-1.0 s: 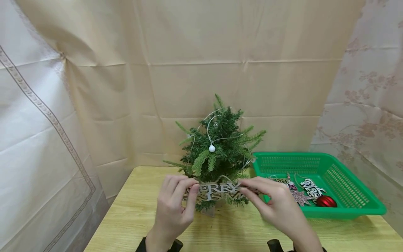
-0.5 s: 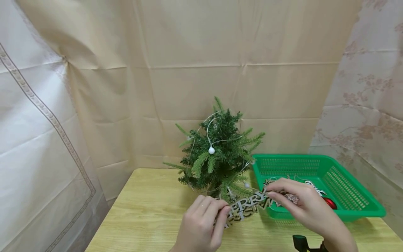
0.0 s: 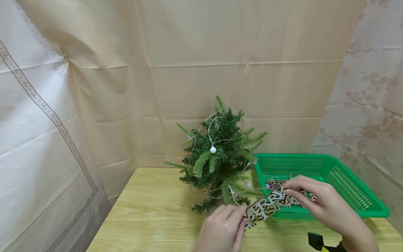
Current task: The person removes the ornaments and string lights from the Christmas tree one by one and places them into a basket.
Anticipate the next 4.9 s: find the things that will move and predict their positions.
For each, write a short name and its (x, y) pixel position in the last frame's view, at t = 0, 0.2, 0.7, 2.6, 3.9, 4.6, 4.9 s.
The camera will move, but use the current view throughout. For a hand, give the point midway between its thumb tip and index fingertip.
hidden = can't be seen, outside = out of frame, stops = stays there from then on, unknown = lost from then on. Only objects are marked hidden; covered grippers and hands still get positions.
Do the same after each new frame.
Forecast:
wooden Merry Christmas sign: (267, 206) (276, 209) (306, 185) hidden (288, 191) stops
left hand: (248, 213) (257, 213) (285, 211) (280, 210) (280, 212) (279, 216) (249, 199)
right hand: (286, 193) (298, 193) (342, 176) unknown

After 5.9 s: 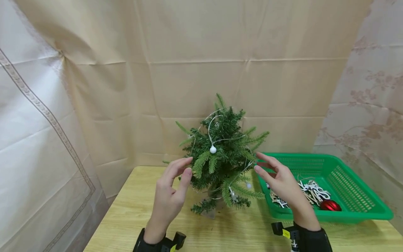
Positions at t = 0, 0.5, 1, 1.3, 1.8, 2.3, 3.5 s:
string lights: (213, 148) (213, 148) (213, 148) (221, 140) (224, 140) (227, 135) (228, 132)
left hand: (192, 165) (206, 143) (219, 142) (215, 140) (209, 135) (207, 125) (212, 121)
right hand: (257, 161) (257, 154) (249, 149) (251, 148) (257, 145) (264, 132) (253, 120)

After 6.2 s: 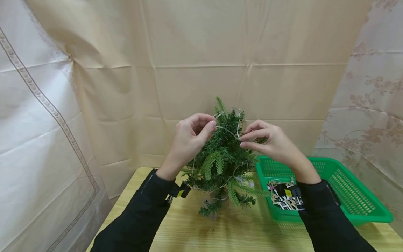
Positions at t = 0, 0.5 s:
right hand: (244, 144) (249, 133)

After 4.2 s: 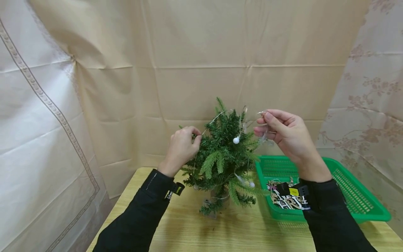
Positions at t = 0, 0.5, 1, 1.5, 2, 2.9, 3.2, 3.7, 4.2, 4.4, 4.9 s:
string lights: (239, 135) (235, 152) (236, 170) (229, 185) (228, 189) (227, 189) (228, 190) (226, 185) (226, 183) (226, 183) (236, 159)
left hand: (201, 136) (200, 139) (192, 162) (197, 174) (198, 176) (195, 178) (194, 177) (192, 176) (189, 173) (185, 170) (183, 150)
right hand: (264, 118) (251, 136) (252, 155) (242, 176) (240, 180) (241, 182) (238, 184) (239, 182) (244, 178) (246, 179) (255, 158)

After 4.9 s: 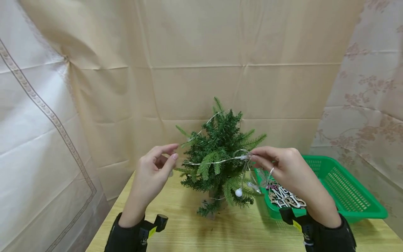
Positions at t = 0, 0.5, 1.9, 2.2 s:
string lights: (233, 160) (237, 129) (231, 138) (230, 139)
left hand: (179, 152) (192, 135) (196, 135) (195, 133)
right hand: (252, 158) (261, 121) (242, 124) (241, 125)

